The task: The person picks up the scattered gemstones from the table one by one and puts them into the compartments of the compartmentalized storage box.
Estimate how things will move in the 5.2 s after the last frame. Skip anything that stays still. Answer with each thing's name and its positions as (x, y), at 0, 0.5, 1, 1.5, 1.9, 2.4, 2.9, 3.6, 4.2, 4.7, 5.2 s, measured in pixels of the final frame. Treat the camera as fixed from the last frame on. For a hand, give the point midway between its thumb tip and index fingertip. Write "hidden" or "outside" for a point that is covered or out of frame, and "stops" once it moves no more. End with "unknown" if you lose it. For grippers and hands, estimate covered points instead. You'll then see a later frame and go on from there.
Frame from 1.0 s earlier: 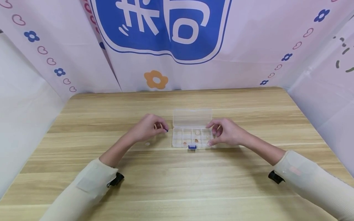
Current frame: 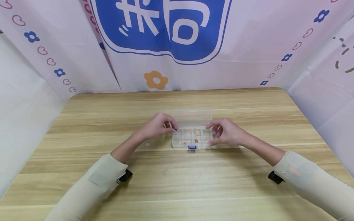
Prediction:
small purple gemstone: (175, 130) (177, 129) (177, 134) (177, 137) stops
left hand: (171, 131) (173, 129) (173, 129) (165, 130) (157, 133) (150, 137) (144, 142) (141, 145) (145, 145) (146, 144) (148, 144)

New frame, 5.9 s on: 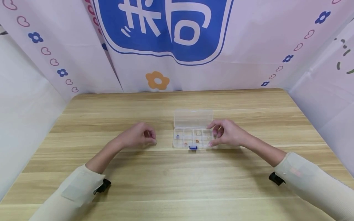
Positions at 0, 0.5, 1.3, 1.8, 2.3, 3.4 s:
small translucent white gemstone: (155, 141) (158, 137) (167, 134) (171, 132) (175, 133) (179, 138)
left hand: (151, 142) (153, 139) (162, 135) (165, 133) (169, 134) (174, 139)

